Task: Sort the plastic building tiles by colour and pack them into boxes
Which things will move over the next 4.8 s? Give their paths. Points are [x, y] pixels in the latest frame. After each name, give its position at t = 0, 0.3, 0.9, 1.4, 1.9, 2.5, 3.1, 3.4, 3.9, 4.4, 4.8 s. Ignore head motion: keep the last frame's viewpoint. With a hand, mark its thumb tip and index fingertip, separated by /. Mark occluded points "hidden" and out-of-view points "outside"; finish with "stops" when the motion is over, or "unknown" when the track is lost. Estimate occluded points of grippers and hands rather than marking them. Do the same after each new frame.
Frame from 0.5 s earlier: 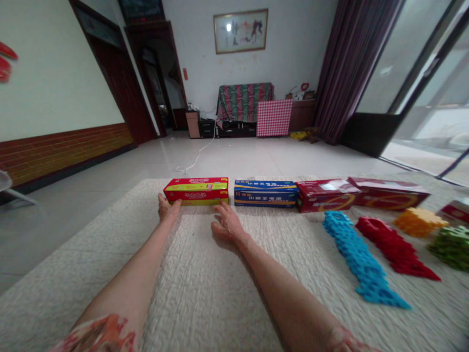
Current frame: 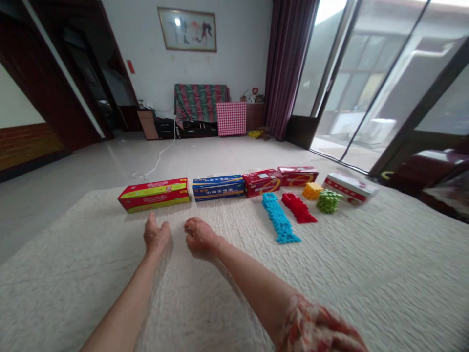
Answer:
blue carton: [219, 188] [219, 188] [217, 187] [218, 198] [226, 235] [227, 240] [227, 238] [228, 238] [229, 240] [231, 238] [230, 236]
left hand: [166, 222]/[153, 212] [194, 218]/[189, 205] [207, 191]/[212, 187] [206, 201]/[212, 202] [208, 243]/[215, 243] [210, 247]/[214, 243] [211, 248]/[215, 243] [211, 249]/[215, 244] [212, 251]/[216, 245] [213, 230]/[215, 211] [213, 229]/[214, 208]
right hand: [190, 236]/[183, 232] [215, 232]/[208, 230] [227, 193]/[222, 187] [229, 200]/[225, 201] [239, 243]/[234, 247] [242, 241]/[235, 230] [241, 243]/[231, 223] [240, 236]/[233, 225] [241, 221]/[239, 220] [251, 202]/[247, 203] [251, 216]/[247, 206]

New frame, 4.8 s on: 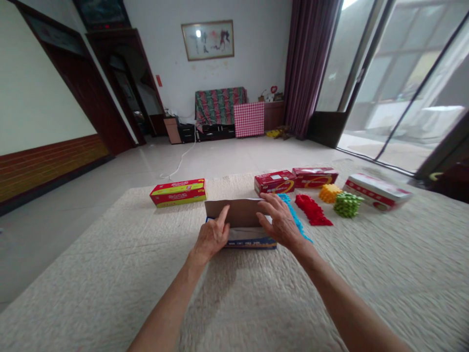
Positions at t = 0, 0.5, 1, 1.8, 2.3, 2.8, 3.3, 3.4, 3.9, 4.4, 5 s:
blue carton: [240, 231] [241, 230] [238, 233] [234, 222] [235, 222] [235, 225] stops
white liner cloth: [244, 234] [244, 234] [244, 234] [244, 234] [244, 234] [244, 234] [229, 228] [229, 229] [230, 232] stops
left hand: [226, 223]/[227, 206] [224, 219]/[229, 208] [213, 218]/[219, 209] [198, 214]/[203, 209] [198, 215]/[207, 209] [205, 217]/[209, 217] stops
right hand: [259, 213]/[256, 204] [256, 220]/[262, 214] [260, 218]/[251, 205] [271, 206]/[267, 202] [264, 209]/[262, 202] [264, 208]/[262, 202] [253, 224]/[250, 230] [253, 225]/[251, 231] [253, 226]/[252, 231] [253, 225]/[252, 232] [257, 230]/[255, 236]

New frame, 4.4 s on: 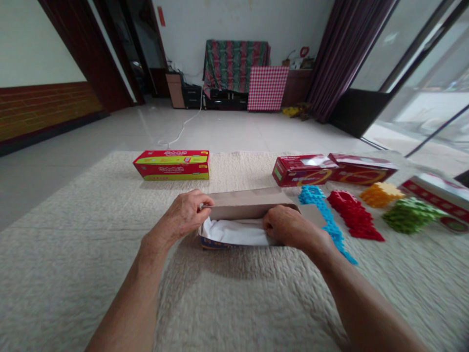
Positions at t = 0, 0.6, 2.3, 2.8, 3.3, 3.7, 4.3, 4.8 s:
blue carton: [244, 224] [246, 226] [246, 225] [251, 225] [251, 226] [253, 222] [256, 219] [259, 223]
white liner cloth: [240, 233] [241, 234] [242, 233] [234, 232] [224, 232] [258, 225] stops
left hand: [205, 209]/[213, 209] [207, 208]/[215, 209] [208, 208]/[214, 211] [208, 209]/[215, 211] [209, 208]/[215, 210] [217, 204]/[220, 203] [207, 207]/[210, 201] [206, 204]/[210, 200]
right hand: [274, 227]/[270, 234] [281, 237]/[276, 245] [285, 220]/[279, 226] unknown

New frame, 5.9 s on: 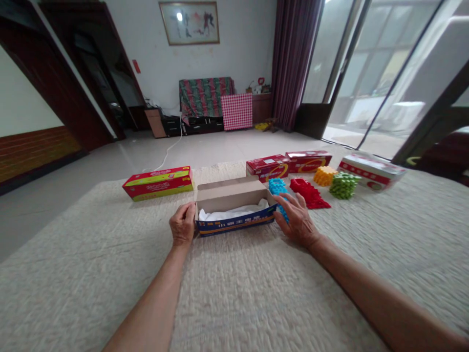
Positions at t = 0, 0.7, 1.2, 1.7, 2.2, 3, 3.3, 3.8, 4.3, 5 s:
blue carton: [234, 210] [235, 210] [233, 212] [234, 210] [236, 206] [241, 207] [246, 205] [247, 204] [240, 205] [238, 210]
white liner cloth: [233, 212] [233, 212] [233, 212] [233, 212] [233, 212] [233, 212] [234, 217] [228, 218] [218, 220] [241, 216]
left hand: [192, 206]/[195, 205] [193, 205]/[196, 205] [193, 210]/[195, 209] [193, 209]/[193, 207] [197, 209]/[197, 206] [202, 216]/[201, 207] [206, 217]/[205, 206] [207, 216]/[206, 204] [200, 216]/[200, 205] [197, 216]/[195, 210]
right hand: [275, 211]/[271, 196] [283, 216]/[276, 202] [280, 220]/[277, 199] [278, 218]/[276, 195] [278, 220]/[276, 197] [286, 211]/[283, 197] [247, 209]/[257, 222] [236, 211]/[236, 222] [227, 221]/[233, 229] [285, 203]/[280, 203]

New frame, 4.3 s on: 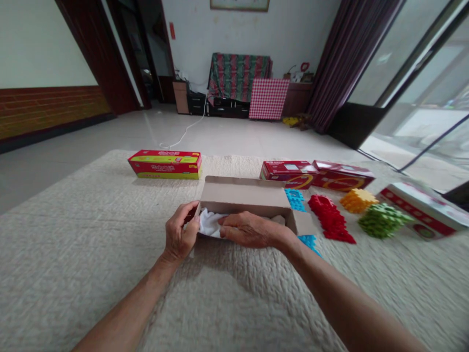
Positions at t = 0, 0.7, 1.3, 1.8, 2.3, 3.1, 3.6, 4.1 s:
blue carton: [245, 213] [241, 220] [240, 220] [234, 220] [234, 221] [232, 221] [236, 220] [238, 221]
white liner cloth: [215, 225] [244, 231] stops
bunch of blue triangular tiles: hidden hidden hidden hidden [306, 254] [304, 255] [304, 264] [302, 268]
left hand: [196, 217]/[199, 204] [192, 215]/[194, 206] [193, 224]/[193, 213] [187, 198]/[191, 198] unknown
right hand: [224, 232]/[229, 244] [301, 233]/[295, 228] [288, 245]/[285, 223] [330, 245]/[328, 226] [317, 259]/[317, 249] [323, 266]/[316, 258] [320, 265]/[313, 257] [316, 264]/[311, 261]

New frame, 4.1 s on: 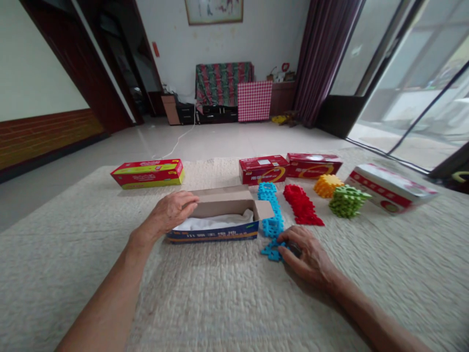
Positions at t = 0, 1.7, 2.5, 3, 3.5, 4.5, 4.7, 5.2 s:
blue square tile: [286, 245] [265, 204] [194, 235] [187, 234] stops
blue square tile: hidden hidden hidden hidden hidden [279, 217] [281, 210] [281, 195]
left hand: [195, 204]/[200, 202] [188, 204]/[198, 202] [180, 205]/[192, 194] [179, 203]/[190, 196] [181, 204]/[191, 198] [193, 205]/[201, 199] [193, 203]/[202, 195] [183, 206]/[190, 202]
right hand: [281, 246]/[278, 245] [254, 196]/[256, 193] [195, 222]/[196, 226] [189, 229]/[186, 240] [194, 218]/[189, 227] [279, 216]/[279, 214] [281, 214]/[281, 211] [282, 190]/[282, 188]

